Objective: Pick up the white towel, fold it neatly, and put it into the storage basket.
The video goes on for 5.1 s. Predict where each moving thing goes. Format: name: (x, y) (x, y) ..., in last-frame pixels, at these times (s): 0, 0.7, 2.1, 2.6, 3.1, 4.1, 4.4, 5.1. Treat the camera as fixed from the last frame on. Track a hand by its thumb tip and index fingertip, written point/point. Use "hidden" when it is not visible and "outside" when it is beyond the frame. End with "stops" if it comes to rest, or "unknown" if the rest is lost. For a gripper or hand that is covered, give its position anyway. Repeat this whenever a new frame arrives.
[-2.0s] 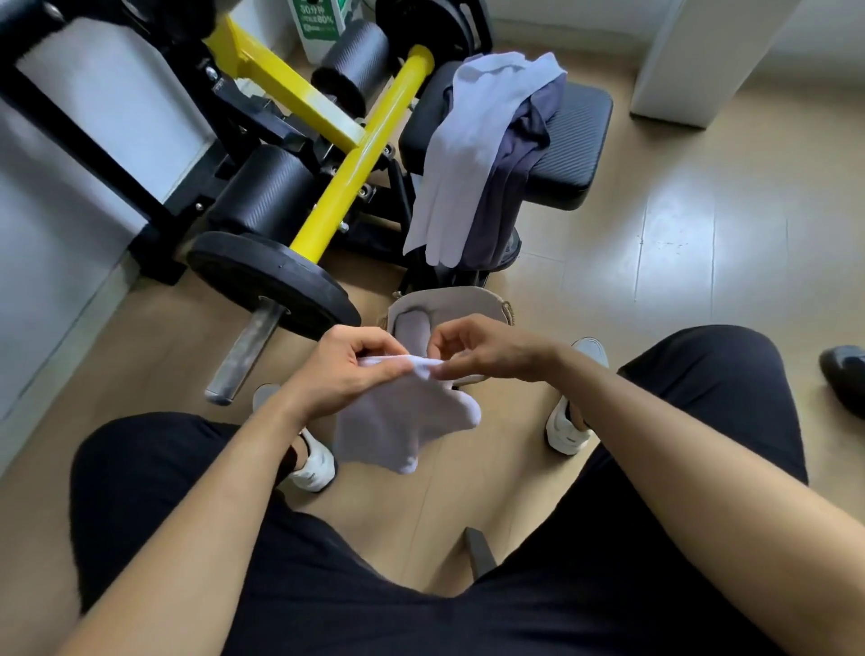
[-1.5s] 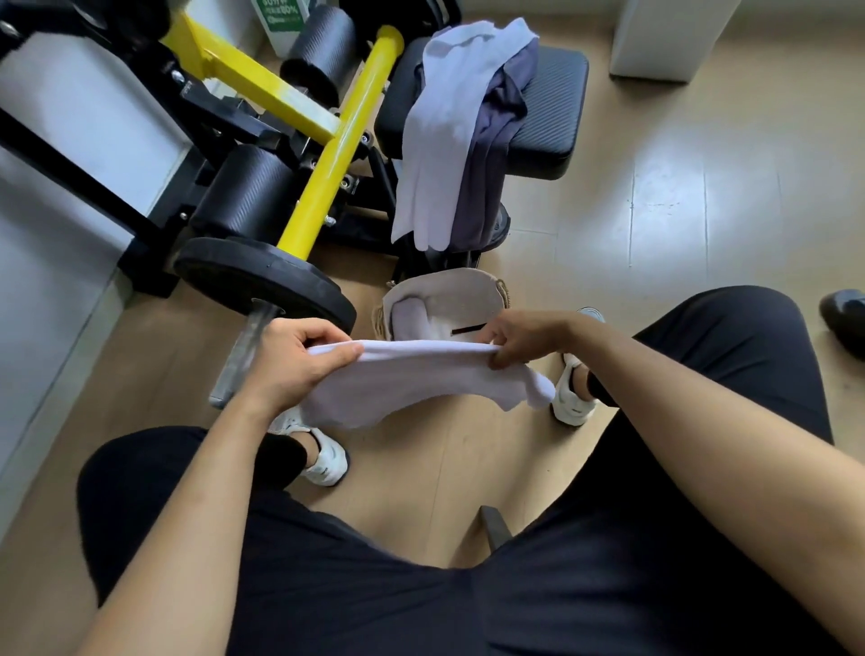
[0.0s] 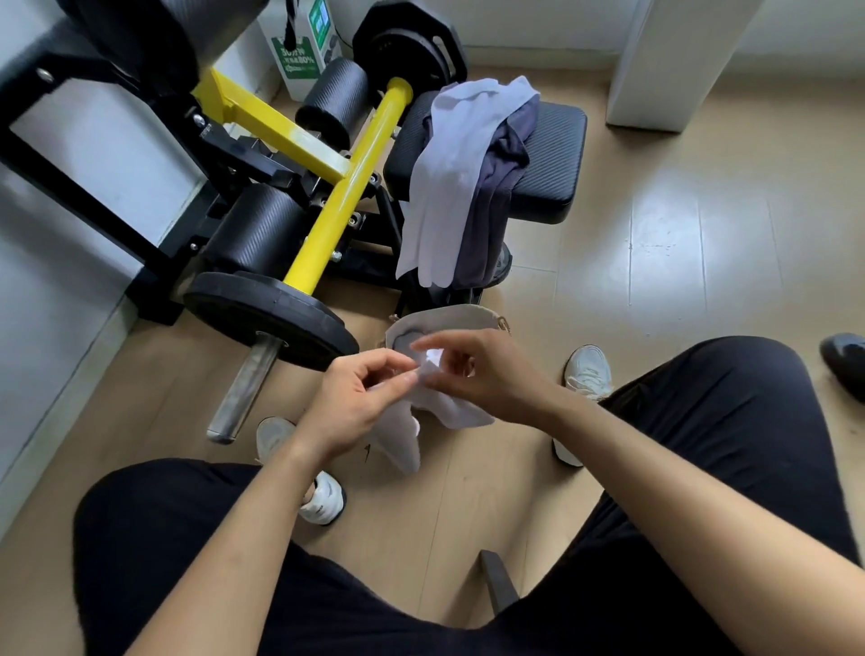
white towel: (403, 413) (437, 374) (453, 409) (420, 412) (415, 414) (370, 368) (386, 375) (416, 371)
left hand: (416, 376)/(421, 374) (382, 395)/(374, 406) (413, 365)/(420, 356) (408, 361)/(408, 356) (381, 368)/(386, 371) (266, 327)/(268, 324) (284, 333)/(288, 330) (301, 346)/(302, 348)
right hand: (422, 377)/(413, 353) (518, 283)/(516, 286) (431, 351)/(427, 346) (442, 368)/(411, 362) (408, 372)/(405, 361) (482, 360)/(480, 353) (499, 331)/(493, 331) (516, 306)/(519, 304)

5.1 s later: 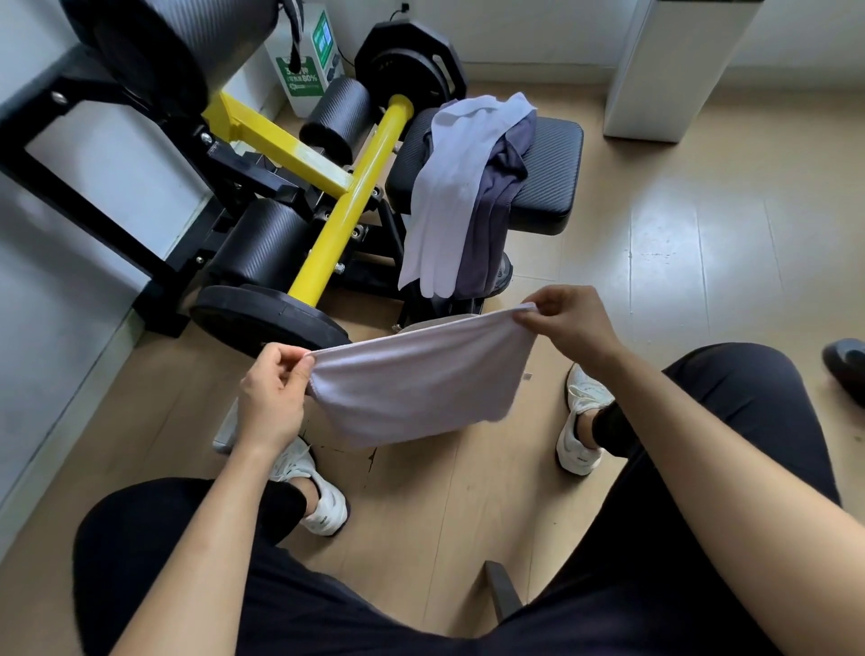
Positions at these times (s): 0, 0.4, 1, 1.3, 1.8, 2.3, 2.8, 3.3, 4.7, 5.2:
white towel: (419, 381) (428, 371) (435, 407) (422, 408) (414, 385) (421, 384) (450, 404) (412, 377) (415, 373) (419, 381)
left hand: (306, 357)/(307, 360) (326, 361)/(327, 365) (405, 369)/(404, 366) (411, 366)/(401, 359) (388, 373)/(388, 358) (367, 375)/(367, 362) (441, 377)/(433, 366) (369, 334)/(374, 336) (334, 351)/(331, 355) (417, 375)/(407, 348)
right hand: (516, 317)/(519, 314) (504, 314)/(511, 324) (433, 359)/(426, 360) (421, 377)/(404, 363) (448, 362)/(458, 307) (452, 349)/(448, 341) (439, 367)/(440, 358) (452, 398)/(454, 391) (489, 317)/(490, 320) (425, 354)/(424, 340)

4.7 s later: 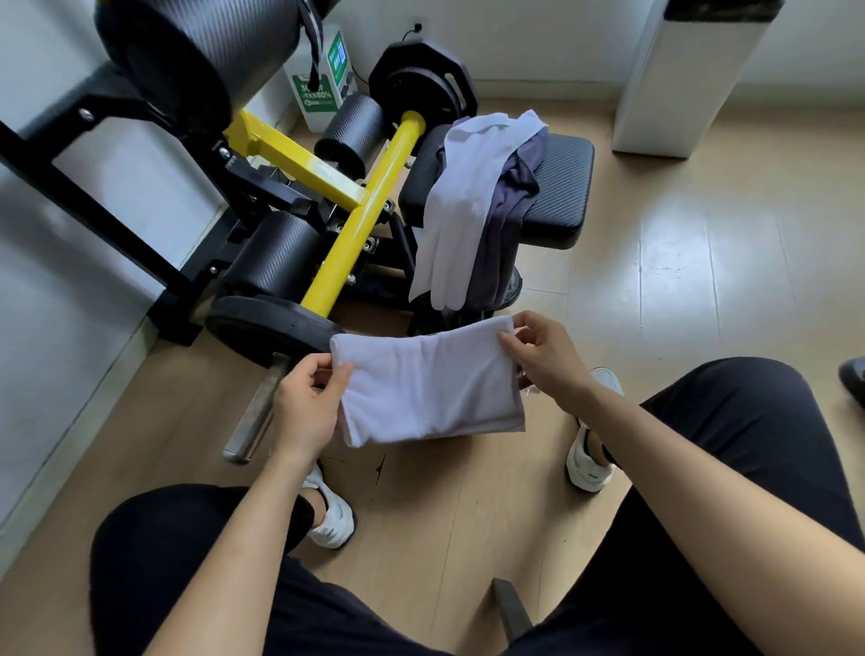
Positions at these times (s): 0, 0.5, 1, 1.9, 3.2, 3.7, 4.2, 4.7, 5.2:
white towel: (427, 385) (432, 394) (422, 381) (426, 375) (422, 382) (450, 418) (457, 378) stops
left hand: (348, 363)/(344, 367) (430, 387)/(420, 361) (406, 373)/(389, 349) (415, 405)/(395, 340) (423, 388)/(395, 337) (452, 421)/(439, 376) (460, 394)/(440, 361) (434, 414)/(428, 419) (441, 428)/(430, 425)
right hand: (502, 331)/(502, 333) (439, 367)/(438, 353) (461, 368)/(451, 333) (468, 347)/(474, 292) (431, 405)/(431, 338) (455, 440)/(449, 366) (461, 396)/(451, 348) (451, 400)/(444, 352) (449, 400)/(443, 351)

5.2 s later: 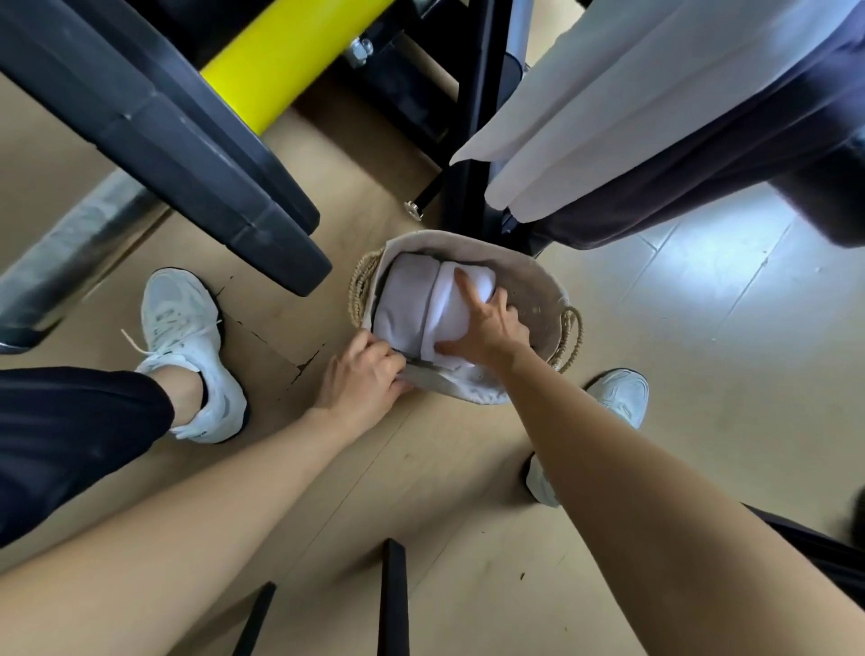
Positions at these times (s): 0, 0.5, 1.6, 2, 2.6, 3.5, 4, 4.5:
white towel: (453, 317) (473, 325) stops
white towel: (649, 88) hidden outside outside (362, 416) (384, 449) (364, 561) (435, 479)
left hand: (404, 388)/(391, 374) (421, 352)/(419, 343) outside unknown
right hand: (434, 347)/(459, 267) (550, 304)/(549, 272) (806, 85)/outside (816, 73)/outside (496, 577)/(507, 643) outside outside outside

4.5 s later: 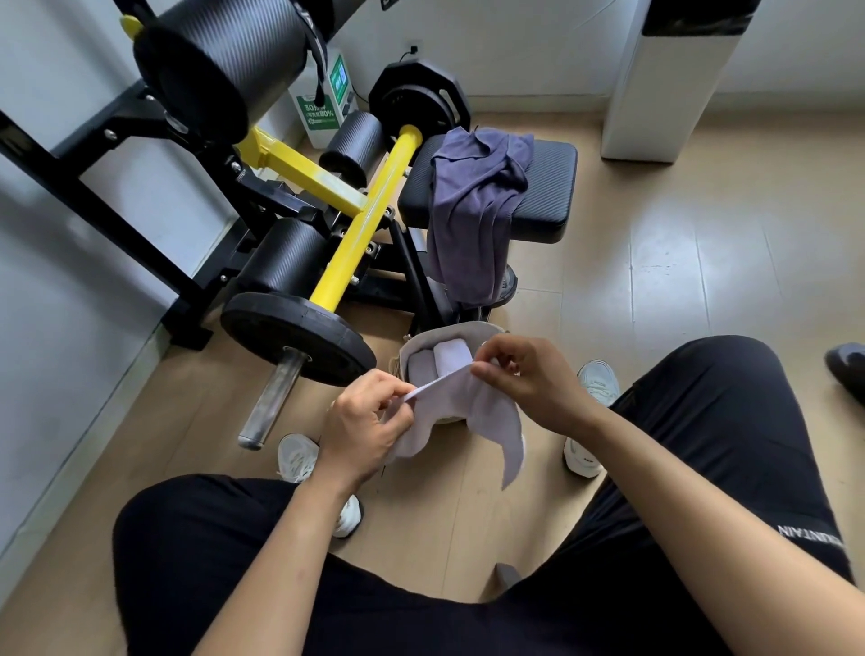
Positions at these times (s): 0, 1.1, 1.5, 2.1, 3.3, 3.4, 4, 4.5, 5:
white towel: (453, 402) (447, 462) (454, 408) (444, 408) (454, 443) (446, 442) (438, 448) (407, 407) (395, 394)
left hand: (408, 401)/(416, 396) (438, 404)/(443, 403) (395, 414)/(414, 409) (373, 366)/(383, 366) (444, 401)/(449, 392) (440, 398)/(447, 394) (402, 396)/(410, 402) (340, 371)/(350, 371) (284, 366)/(292, 365)
right hand: (471, 366)/(475, 373) (447, 402)/(451, 403) (486, 347)/(489, 356) (503, 344)/(499, 344) (438, 397)/(447, 385) (437, 399)/(446, 386) (437, 425)/(437, 411) (474, 400)/(479, 395) (502, 384)/(508, 381)

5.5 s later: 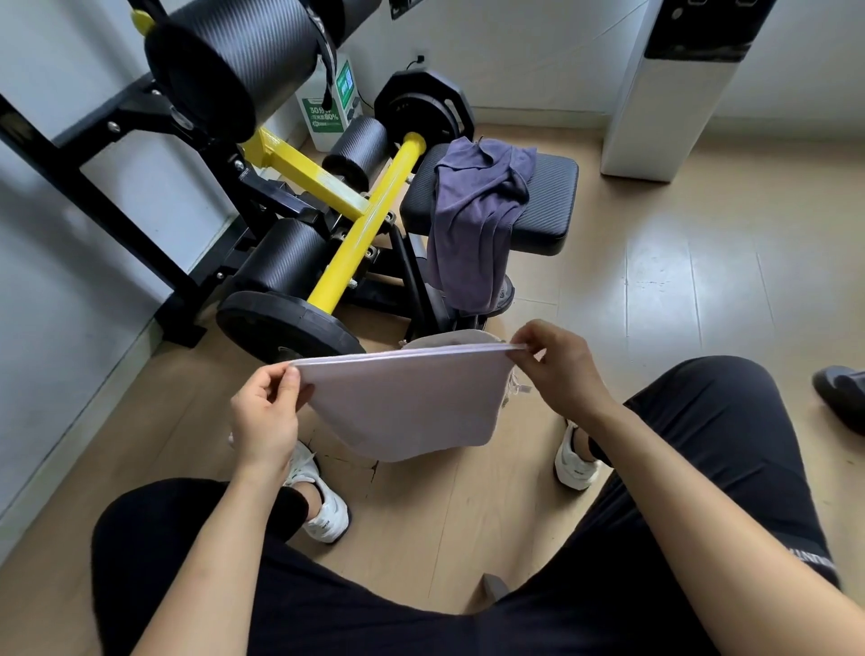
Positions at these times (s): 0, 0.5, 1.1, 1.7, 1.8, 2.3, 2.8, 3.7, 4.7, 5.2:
white towel: (409, 399) (424, 399) (443, 422) (436, 435) (436, 436) (427, 414) (447, 414) (405, 408) (395, 395) (410, 385)
left hand: (291, 371)/(302, 369) (308, 373)/(319, 369) (357, 386)/(366, 388) (428, 399)/(426, 391) (436, 404)/(421, 396) (407, 402)/(406, 389) (400, 417)/(398, 388) (349, 355)/(360, 361) (284, 368)/(288, 375) (299, 363)/(303, 369)
right hand: (516, 355)/(517, 353) (524, 347)/(525, 348) (495, 355)/(497, 364) (453, 403)/(428, 387) (451, 414)/(419, 391) (455, 393)/(452, 363) (456, 382)/(455, 373) (455, 437)/(472, 428) (497, 354)/(521, 347) (517, 336)/(520, 338)

